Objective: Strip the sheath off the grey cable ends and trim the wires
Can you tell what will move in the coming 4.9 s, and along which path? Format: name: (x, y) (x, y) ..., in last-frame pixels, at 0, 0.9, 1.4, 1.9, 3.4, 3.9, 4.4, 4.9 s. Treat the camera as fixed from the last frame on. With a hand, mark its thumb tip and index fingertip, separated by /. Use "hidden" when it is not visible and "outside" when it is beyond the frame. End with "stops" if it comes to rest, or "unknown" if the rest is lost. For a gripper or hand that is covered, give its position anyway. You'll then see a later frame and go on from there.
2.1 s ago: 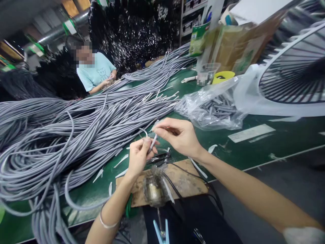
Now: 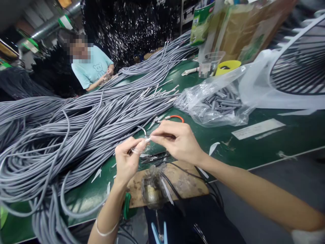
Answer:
grey cable: (141, 143) (143, 142) (143, 142) (140, 140) (137, 141) (134, 145) (126, 139) (131, 143)
small black snips: (155, 157) (155, 157) (155, 157) (155, 157) (155, 157) (155, 157) (147, 160) (145, 137)
thin dark metal pick: hidden (164, 131) (163, 131) (163, 136) hidden (156, 134) hidden hidden
left hand: (144, 141)/(148, 143) (144, 141)/(151, 145) (147, 142)/(151, 142) (142, 141)/(145, 139) (137, 140)/(144, 138) (131, 142)/(140, 145) (128, 134)/(128, 126) (133, 145)/(141, 152)
right hand: (152, 136)/(153, 141) (152, 130)/(153, 136) (151, 134)/(148, 135) (153, 141)/(154, 146) (149, 143)/(154, 152) (146, 137)/(155, 145) (149, 162)/(151, 159) (146, 134)/(146, 140)

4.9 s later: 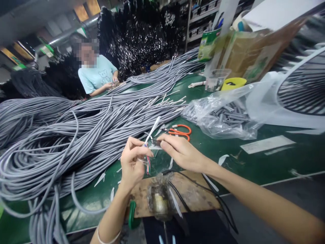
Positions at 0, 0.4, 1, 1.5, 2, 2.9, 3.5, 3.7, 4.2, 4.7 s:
grey cable: (144, 147) (150, 148) (152, 150) (154, 149) (155, 143) (154, 142) (153, 144) (148, 140) (148, 145) (144, 146)
small black snips: (159, 142) (160, 145) (163, 147) (170, 138) (176, 142) (176, 140) (176, 138) (172, 145) (172, 142) (172, 140)
white wrapper strip: (154, 127) (154, 149) (149, 132) (167, 148) (182, 170) stops
left hand: (146, 150)/(153, 157) (149, 152)/(159, 160) (151, 154)/(162, 163) (152, 153)/(164, 157) (156, 144)/(156, 148) (153, 140)/(151, 144) (162, 144)/(155, 138) (151, 139)/(155, 146) (150, 135)/(149, 141) (144, 135)/(141, 145)
right hand: (159, 140)/(156, 146) (157, 145)/(157, 153) (157, 146)/(165, 156) (162, 135)/(167, 146) (159, 143)/(164, 145) (161, 139)/(168, 149) (161, 138)/(166, 147) (160, 145)/(164, 152) (160, 143)/(170, 150) (161, 142)/(167, 148)

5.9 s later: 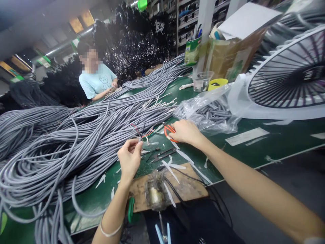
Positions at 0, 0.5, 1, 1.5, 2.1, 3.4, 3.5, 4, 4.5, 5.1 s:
grey cable: (140, 140) (138, 141) (144, 145) (145, 144) (112, 243) hidden hidden hidden hidden hidden
grey cable: hidden hidden hidden hidden hidden (124, 152) (122, 151) (112, 154) (94, 158) (129, 138)
orange-handled scissors: (168, 131) (165, 141) (162, 145) (163, 145) (166, 137) (168, 136) stops
left hand: (142, 142)/(140, 143) (138, 144)/(140, 143) (143, 147)/(148, 146) (145, 146)/(149, 146) outside/(118, 235) (124, 151)/(125, 152) (122, 151)/(123, 152) unknown
right hand: (172, 134)/(173, 134) (150, 142)/(165, 139) (151, 144)/(156, 143) (151, 142)/(162, 145) (168, 136)/(170, 136) (158, 154)/(152, 155) (158, 154)/(152, 154) (159, 154)/(154, 156) (153, 141)/(143, 140) (161, 144)/(158, 146)

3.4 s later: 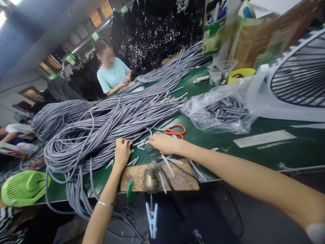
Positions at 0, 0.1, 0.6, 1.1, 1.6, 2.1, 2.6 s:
grey cable: (129, 142) (127, 142) (117, 143) (101, 144) (133, 130) (139, 136) (137, 116)
right hand: (158, 147)/(153, 147) (158, 147)/(153, 147) (159, 147)/(155, 149) (153, 135)/(145, 133) (162, 138)/(160, 140) (160, 153)/(161, 153) unknown

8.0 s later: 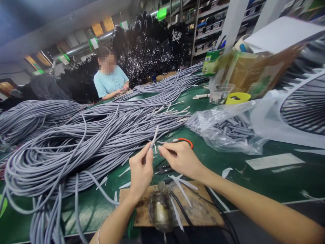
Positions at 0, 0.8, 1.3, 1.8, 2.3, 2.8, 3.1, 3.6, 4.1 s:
grey cable: (152, 144) (155, 151) (152, 145) (153, 146) (152, 147) (155, 148) (153, 148) (155, 151) (154, 146)
thin dark metal pick: (169, 150) (165, 158) (170, 155) (170, 155) (170, 155) (171, 154) (172, 155) (171, 157) (173, 155)
left hand: (151, 149)/(154, 143) (154, 152)/(160, 152) (150, 151)/(153, 146) (150, 152)/(153, 146) (150, 152)/(154, 146) (151, 152)/(156, 147) (151, 152)/(154, 147) (153, 153)/(157, 150) (152, 152)/(155, 148)
right hand: (159, 148)/(170, 160) (158, 152)/(164, 163) (162, 148)/(167, 160) (162, 148)/(168, 161) (161, 148)/(169, 162) (162, 148)/(171, 162) (162, 149)/(172, 163) (159, 154)/(169, 169) (164, 148)/(172, 161)

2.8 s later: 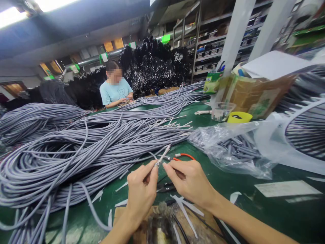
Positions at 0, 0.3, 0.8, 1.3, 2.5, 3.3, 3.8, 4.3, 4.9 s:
thin dark metal pick: (175, 171) (176, 172) (176, 174) (178, 172) (178, 182) (177, 172) (176, 176) (172, 180) (174, 169)
left hand: (154, 166)/(158, 162) (154, 166)/(157, 161) (156, 168)/(160, 164) (155, 167)/(158, 163) (153, 164)/(158, 167) (158, 167)/(163, 167) (161, 171)/(162, 166) (158, 171)/(160, 166) (157, 169)/(158, 166)
right hand: (166, 163)/(175, 179) (166, 164)/(176, 181) (163, 169)/(173, 189) (168, 163)/(177, 179) (164, 176)/(171, 191) (166, 165)/(177, 182) (165, 167)/(171, 182) (163, 169)/(169, 184) (164, 163)/(177, 179)

